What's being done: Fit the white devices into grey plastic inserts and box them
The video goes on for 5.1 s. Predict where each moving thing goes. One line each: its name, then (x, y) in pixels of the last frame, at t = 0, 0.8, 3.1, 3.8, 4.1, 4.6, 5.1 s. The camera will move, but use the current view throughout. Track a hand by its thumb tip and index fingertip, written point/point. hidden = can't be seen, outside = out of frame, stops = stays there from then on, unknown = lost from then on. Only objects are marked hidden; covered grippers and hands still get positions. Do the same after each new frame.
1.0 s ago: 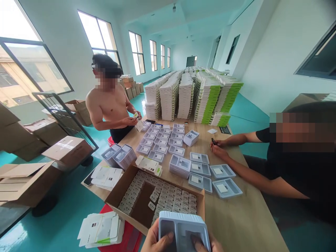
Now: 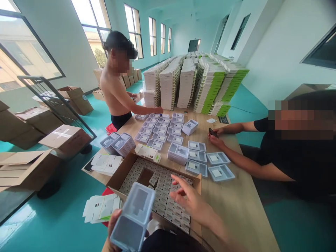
grey plastic insert: (133, 217) (117, 199) (170, 207) (176, 210) (173, 209) (175, 200) (178, 204)
left hand: (116, 205)/(134, 210) (104, 193)/(122, 180) (162, 192)/(177, 199) (172, 196)/(183, 196) (168, 193)/(179, 193) (178, 200)/(177, 187) (181, 204)/(180, 187)
right hand: (170, 190)/(169, 176) (140, 192)/(142, 186) (184, 198)/(183, 188) (186, 199)/(174, 191) (184, 201)/(169, 189) (179, 192)/(181, 184) (183, 192)/(183, 186)

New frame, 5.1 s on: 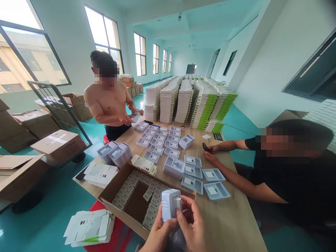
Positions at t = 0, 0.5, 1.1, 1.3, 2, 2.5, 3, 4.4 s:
grey plastic insert: (172, 218) (170, 218) (168, 222) (169, 223) (181, 221) (180, 217) (177, 216) (219, 233)
white charger: (177, 205) (176, 201) (169, 203) (170, 205) (180, 209) (174, 204) (169, 201) (212, 222)
left hand: (175, 218)/(175, 201) (167, 209)/(172, 195) (161, 206)/(173, 214) (164, 208)/(172, 208) (179, 211)/(177, 208) (176, 201)/(173, 195) (169, 194)/(168, 198) (166, 216)/(166, 214)
right hand: (178, 206)/(178, 199) (183, 200)/(180, 193) (172, 204)/(171, 197) (173, 206)/(172, 198) (179, 203)/(182, 199) (178, 205)/(173, 203) (179, 219)/(174, 213) (220, 234)/(220, 236)

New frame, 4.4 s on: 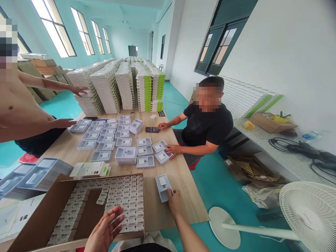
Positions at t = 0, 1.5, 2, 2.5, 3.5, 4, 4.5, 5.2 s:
grey plastic insert: (164, 188) (145, 183) stops
grey plastic insert: hidden (124, 152) (123, 153) (106, 173) hidden (98, 214) (110, 211) (107, 211)
white charger: hidden hidden hidden hidden hidden (127, 187) (115, 196) (116, 201)
right hand: (167, 186)/(169, 187) (126, 158)/(128, 155) (127, 160)/(129, 156) (125, 170)/(118, 170) (84, 210)/(86, 205) (126, 186)/(129, 181) (115, 195)/(121, 191) (117, 198)/(126, 195)

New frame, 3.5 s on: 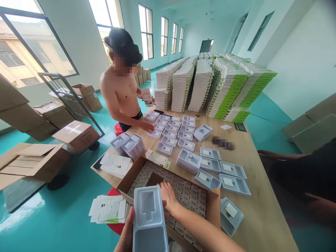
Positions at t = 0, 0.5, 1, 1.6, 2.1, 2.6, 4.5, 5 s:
grey plastic insert: hidden (201, 227) (223, 240) (225, 241) outside outside (267, 223) (261, 217)
white charger: hidden (226, 214) (217, 218) (209, 220) (223, 231) (267, 231) (258, 217) hidden
right hand: (152, 188)/(153, 185) (236, 218)/(225, 207) (231, 225)/(218, 214) (217, 221)/(217, 220) (228, 217)/(219, 209) (286, 250)/(265, 238) (229, 198)/(238, 195) (193, 166)/(193, 162)

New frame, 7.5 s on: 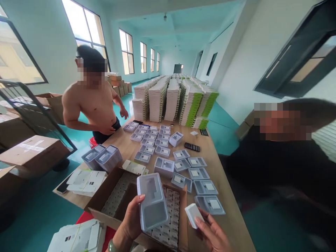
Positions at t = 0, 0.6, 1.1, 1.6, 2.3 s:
grey plastic insert: (152, 202) (176, 210) (178, 221) (177, 220) (183, 226)
white charger: (194, 215) (194, 199) (184, 204) (181, 209) (187, 217)
left hand: (145, 196)/(155, 196) (173, 204)/(178, 201) (174, 211)/(177, 206) (182, 217)/(182, 209) (184, 225)/(182, 204)
right hand: (198, 217)/(193, 211) (195, 202)/(193, 192) (183, 202)/(184, 200) (185, 208)/(184, 205) (183, 212)/(179, 204)

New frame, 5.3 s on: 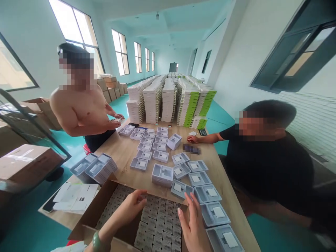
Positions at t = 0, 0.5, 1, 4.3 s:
grey plastic insert: (163, 172) (163, 172) (162, 171) (143, 218)
left hand: (145, 199)/(147, 192) (156, 177)/(156, 173) (153, 178)/(151, 174) (139, 189)/(154, 194)

